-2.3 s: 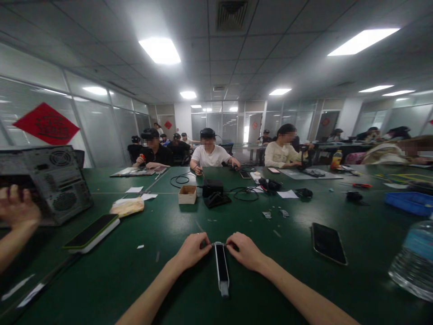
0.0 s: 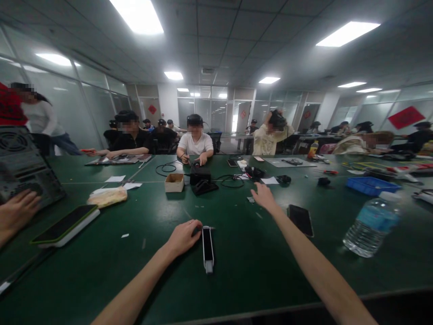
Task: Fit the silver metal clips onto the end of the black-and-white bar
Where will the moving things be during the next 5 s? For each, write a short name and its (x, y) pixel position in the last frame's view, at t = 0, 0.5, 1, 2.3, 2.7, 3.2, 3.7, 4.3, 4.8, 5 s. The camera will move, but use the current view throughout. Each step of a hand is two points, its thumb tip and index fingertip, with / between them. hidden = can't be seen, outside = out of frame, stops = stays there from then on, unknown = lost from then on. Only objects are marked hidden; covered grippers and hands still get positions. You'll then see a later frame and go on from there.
silver metal clip: (250, 200) (247, 202) (207, 210) hidden (196, 226) (195, 226) (195, 227) stops
left hand: (200, 232)/(202, 229) (200, 233)/(202, 228) (199, 225)/(198, 222) (197, 225)/(194, 238) (197, 225)/(192, 239) (197, 228)/(194, 228) (197, 227)/(196, 224) (197, 230)/(197, 229) stops
right hand: (253, 190)/(254, 185) (247, 204)/(247, 203) (216, 224)/(210, 207) (215, 230)/(216, 232) (216, 231)/(217, 234) (216, 231)/(216, 233) (216, 231)/(216, 233) (214, 227)/(213, 229) (214, 227)/(212, 229) (216, 224)/(214, 225)

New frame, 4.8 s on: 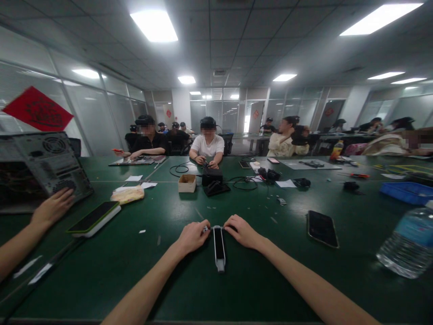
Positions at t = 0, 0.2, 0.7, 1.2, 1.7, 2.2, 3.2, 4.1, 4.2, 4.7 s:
silver metal clip: (282, 201) (282, 201) (276, 198) (271, 196) (226, 220) (227, 227) (229, 228) (229, 232) stops
right hand: (226, 228)/(224, 230) (228, 225)/(226, 226) (276, 201)/(278, 197) (272, 199)/(273, 199) (229, 227)/(228, 228) (226, 230)/(223, 228) (228, 229)/(225, 228) (242, 214)/(240, 212) (257, 208)/(256, 205) (274, 210)/(272, 209)

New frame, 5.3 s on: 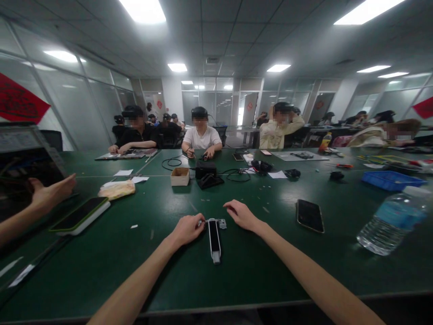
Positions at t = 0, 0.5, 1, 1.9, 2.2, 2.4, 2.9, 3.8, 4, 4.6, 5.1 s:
right hand: (229, 210)/(223, 208) (221, 218)/(218, 216) (220, 218)/(217, 216) (221, 222)/(217, 218) (221, 221)/(217, 218) (221, 221)/(218, 220) (221, 221)/(219, 220) (221, 222)/(219, 222) (221, 222)/(219, 223) (221, 221)/(218, 220) (220, 222)/(218, 219)

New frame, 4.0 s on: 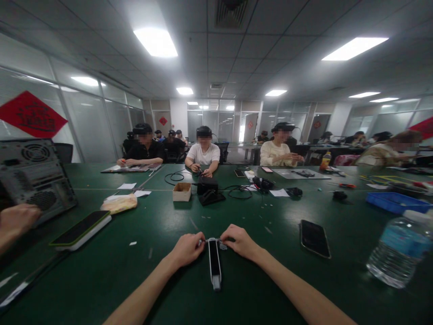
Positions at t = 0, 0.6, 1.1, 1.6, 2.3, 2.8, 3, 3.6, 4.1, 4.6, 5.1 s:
right hand: (223, 242)/(221, 243) (223, 240)/(220, 240) (221, 241)/(220, 239) (221, 242)/(220, 239) (221, 242)/(220, 239) (222, 241)/(220, 239) (227, 230)/(227, 230) (254, 212)/(257, 208) (254, 212)/(259, 208) (260, 212)/(256, 211) (247, 214)/(241, 211)

